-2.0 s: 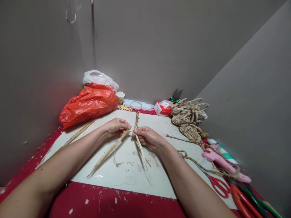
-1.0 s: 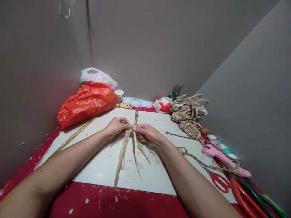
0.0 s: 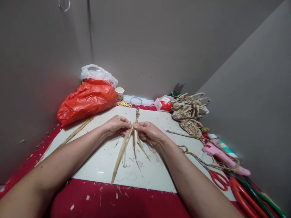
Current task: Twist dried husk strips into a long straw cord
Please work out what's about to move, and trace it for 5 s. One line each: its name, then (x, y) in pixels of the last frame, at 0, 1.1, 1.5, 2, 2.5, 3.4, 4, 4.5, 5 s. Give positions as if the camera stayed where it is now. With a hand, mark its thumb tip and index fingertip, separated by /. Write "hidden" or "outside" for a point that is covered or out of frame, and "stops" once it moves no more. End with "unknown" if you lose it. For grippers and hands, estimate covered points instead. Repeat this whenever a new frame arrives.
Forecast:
dried husk strip: (122, 153) (125, 154) (117, 144) (105, 128) stops
left hand: (133, 127)/(131, 127) (134, 126)/(131, 126) (121, 118)/(120, 118) (136, 126)/(133, 127) (134, 124)/(132, 124) (135, 128)/(133, 130) (134, 127)/(132, 130) (133, 130)/(131, 132) (134, 130)/(132, 131)
right hand: (134, 128)/(139, 131) (134, 128)/(140, 131) (134, 129)/(141, 131) (134, 129)/(138, 131) (134, 128)/(135, 133) (136, 127)/(139, 129) (133, 131)/(137, 134) (135, 132)/(135, 137) (129, 136)/(130, 141)

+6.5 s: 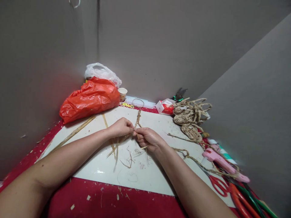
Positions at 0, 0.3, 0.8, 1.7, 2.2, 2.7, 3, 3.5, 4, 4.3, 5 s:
left hand: (135, 133)/(134, 134) (135, 136)/(137, 133) (135, 125)/(134, 130) (135, 132)/(133, 136) (135, 133)/(133, 136) (138, 133)/(132, 133) (139, 132)/(131, 131) (140, 133)/(134, 134) (132, 131)/(131, 136) (134, 139)/(133, 139) (136, 125)/(137, 128)
right hand: (134, 131)/(137, 134) (133, 130)/(139, 134) (135, 131)/(136, 133) (135, 134)/(140, 140) (136, 136)/(139, 142) (128, 157)/(135, 164) (139, 128)/(143, 137) (136, 129)/(141, 136) (135, 133)/(140, 136) (134, 132)/(142, 137) (136, 129)/(139, 134)

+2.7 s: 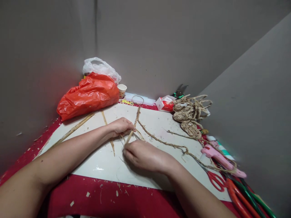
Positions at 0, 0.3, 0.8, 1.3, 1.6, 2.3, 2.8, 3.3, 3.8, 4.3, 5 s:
left hand: (138, 130)/(131, 130) (138, 129)/(130, 129) (139, 130)/(133, 132) (132, 128)/(130, 133) (134, 136)/(133, 137) (136, 122)/(136, 125) (137, 130)/(134, 135) (137, 131)/(131, 134) (136, 131)/(132, 133) (139, 133)/(131, 132) (137, 132)/(132, 131)
right hand: (128, 154)/(134, 161) (139, 125)/(143, 134) (135, 126)/(141, 133) (134, 130)/(140, 133) (133, 129)/(142, 134) (136, 126)/(139, 131) (133, 132)/(135, 137) (136, 133)/(141, 136) (132, 130)/(135, 137) (135, 136)/(134, 136) (155, 142)/(154, 141)

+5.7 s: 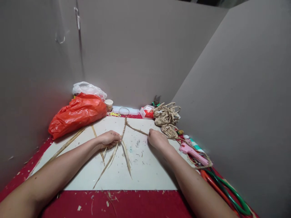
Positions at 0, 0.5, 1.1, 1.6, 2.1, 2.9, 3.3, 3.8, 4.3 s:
left hand: (123, 140)/(119, 141) (125, 138)/(120, 141) (126, 138)/(124, 142) (123, 144)/(120, 147) (128, 154)/(123, 157) (124, 141)/(122, 146) (124, 142)/(122, 146) (125, 142)/(122, 144) (126, 140)/(123, 144)
right hand: (152, 136)/(150, 135) (123, 133)/(123, 140) (123, 136)/(128, 143) (122, 139)/(128, 145) (122, 142)/(125, 144) (124, 143)/(125, 148) (126, 143)/(127, 149) (123, 151)/(125, 158) (122, 136)/(125, 145)

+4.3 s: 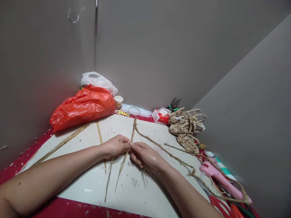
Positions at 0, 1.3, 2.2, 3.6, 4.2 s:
twisted straw cord: (134, 128) (134, 129) (134, 129) (133, 136) (142, 142)
left hand: (135, 147)/(130, 150) (130, 148)/(129, 154) (134, 143)/(134, 145) (133, 153)/(128, 154) (137, 158)/(132, 160)
right hand: (131, 141)/(133, 152) (130, 146)/(136, 153) (130, 147)/(135, 153) (125, 167)/(127, 174) (140, 158)/(140, 158)

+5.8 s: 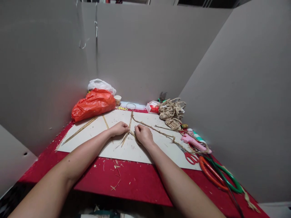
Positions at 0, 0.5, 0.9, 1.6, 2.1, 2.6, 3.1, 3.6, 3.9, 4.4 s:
dried husk strip: (107, 126) (107, 126) (107, 126) (107, 126) (107, 126) (107, 126) (106, 133) (115, 125) (113, 133) (116, 134)
left hand: (131, 130)/(128, 133) (130, 127)/(126, 129) (130, 126)/(127, 130) (128, 127)/(126, 131) (129, 133)/(129, 132) (115, 117)/(111, 121) (105, 119)/(103, 119) (124, 119)/(124, 119) (130, 121)/(127, 124) (128, 121)/(125, 123)
right hand: (136, 127)/(136, 132) (134, 124)/(133, 127) (126, 125)/(130, 131) (129, 126)/(131, 130) (128, 127)/(134, 129) (128, 127)/(130, 128) (128, 125)/(129, 128) (128, 124)/(129, 127) stops

